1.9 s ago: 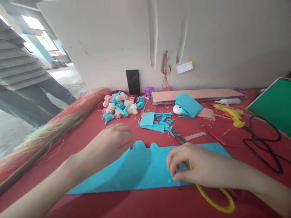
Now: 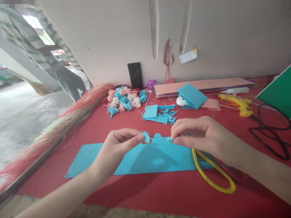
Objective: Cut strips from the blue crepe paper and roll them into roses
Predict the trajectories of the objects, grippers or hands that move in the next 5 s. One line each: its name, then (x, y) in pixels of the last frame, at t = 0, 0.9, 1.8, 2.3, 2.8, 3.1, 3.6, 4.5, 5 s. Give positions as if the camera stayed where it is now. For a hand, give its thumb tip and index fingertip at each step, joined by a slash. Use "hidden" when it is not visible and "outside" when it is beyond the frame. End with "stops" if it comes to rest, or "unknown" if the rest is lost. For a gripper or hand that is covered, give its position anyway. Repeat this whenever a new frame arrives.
small blue paper rosebud: (170, 140) (192, 127) (192, 124) (189, 128) (205, 115) (203, 114) (203, 114) (192, 133) (193, 134)
blue paper petal: (145, 137) (176, 121) (179, 124) (178, 126) (196, 120) (194, 118) (195, 118) hidden hidden
left hand: (145, 135)/(144, 141) (181, 119)/(173, 123) (185, 132)/(176, 130) (186, 133)/(174, 133) (177, 124)/(177, 129) (169, 128)/(169, 123) (170, 128)/(170, 123) (188, 132)/(193, 125) (173, 129)/(197, 137)
right hand: (171, 142)/(172, 146) (177, 112)/(172, 112) (189, 120)/(189, 126) (191, 127)/(192, 134) (202, 116)/(203, 124) (200, 113)/(204, 120) (201, 115)/(206, 122) (193, 127)/(193, 135) (222, 122)/(200, 136)

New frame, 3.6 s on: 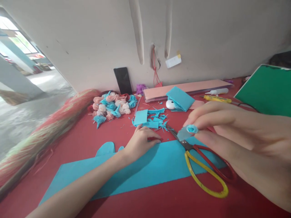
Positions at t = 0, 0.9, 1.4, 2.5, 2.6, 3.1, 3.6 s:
small blue paper rosebud: (192, 129) (182, 155) hidden (178, 160) (178, 163) (171, 163) (168, 165)
left hand: (161, 136)/(161, 130) (177, 153)/(182, 146) (160, 152)/(187, 164) (186, 179)/(185, 159) (172, 162)/(182, 160) (164, 164)/(178, 169) (167, 171)/(178, 173)
right hand: (189, 129)/(196, 140) (181, 150)/(183, 157) unknown

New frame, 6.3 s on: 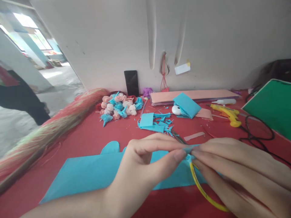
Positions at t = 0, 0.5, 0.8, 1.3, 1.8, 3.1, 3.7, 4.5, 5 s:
small blue paper rosebud: (189, 158) (191, 155) (189, 156) (188, 158) (187, 155) (186, 158) (191, 164) (191, 158) (195, 162)
left hand: (186, 151)/(196, 149) (186, 156)/(206, 149) (191, 165)/(206, 154) (187, 161)/(200, 157) (179, 152)/(198, 158) (188, 163)/(185, 168) (192, 166)/(195, 168) (178, 158)/(196, 170) (174, 156)/(190, 172)
right hand: (201, 155)/(196, 164) (204, 156)/(199, 158) (207, 161)/(197, 158) (201, 159)/(192, 150) (184, 157)/(190, 161) (183, 172)/(190, 172) (191, 168)/(195, 174) (189, 166)/(196, 173) (190, 166)/(194, 173)

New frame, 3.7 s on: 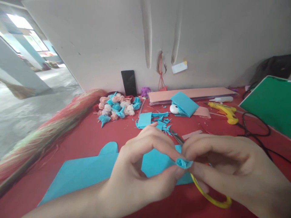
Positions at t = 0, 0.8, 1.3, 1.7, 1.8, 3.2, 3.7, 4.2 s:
small blue paper rosebud: (183, 163) (182, 158) (187, 162) (190, 167) (191, 168) (186, 164) (185, 161) (185, 160)
left hand: (185, 166)/(186, 168) (170, 158)/(186, 170) (166, 156)/(181, 172) (182, 158)/(186, 172) (182, 162)/(185, 174) (182, 158)/(180, 166) (183, 162)/(181, 167) (190, 171)/(185, 168)
right hand: (184, 168)/(186, 174) (182, 165)/(187, 173) (182, 166)/(186, 173) (187, 160)/(190, 171) (189, 159)/(190, 170) (182, 161)/(187, 166) (181, 158)/(187, 164) (181, 157)/(188, 163)

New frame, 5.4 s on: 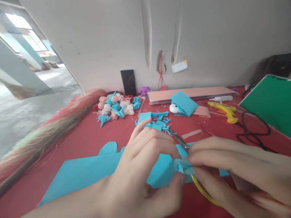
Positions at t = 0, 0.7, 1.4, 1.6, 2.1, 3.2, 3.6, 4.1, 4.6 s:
small blue paper rosebud: (183, 167) (181, 172) (174, 172) (171, 172) (171, 176) (170, 161) (178, 160) (185, 163) (182, 162)
left hand: (177, 170)/(185, 166) (178, 176)/(184, 168) (168, 176)/(183, 179) (167, 177)/(181, 181) (162, 177)/(173, 185) (163, 162)/(171, 163) (175, 161)/(177, 161) (182, 166)/(189, 166) (184, 163)/(190, 165)
right hand: (191, 162)/(186, 166) (191, 165)/(184, 166) (191, 174)/(178, 169) (186, 184)/(177, 176) (176, 177)/(175, 178) (187, 160)/(175, 171) (177, 153)/(179, 166) (175, 156)/(177, 171) (171, 155)/(172, 164)

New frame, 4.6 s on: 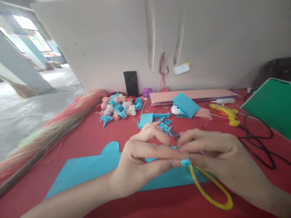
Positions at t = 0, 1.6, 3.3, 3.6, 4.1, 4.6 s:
small blue paper rosebud: (186, 162) (116, 94) (165, 164) (165, 172) (178, 178) hidden
left hand: (189, 163)/(194, 165) (118, 98)/(120, 103) unknown

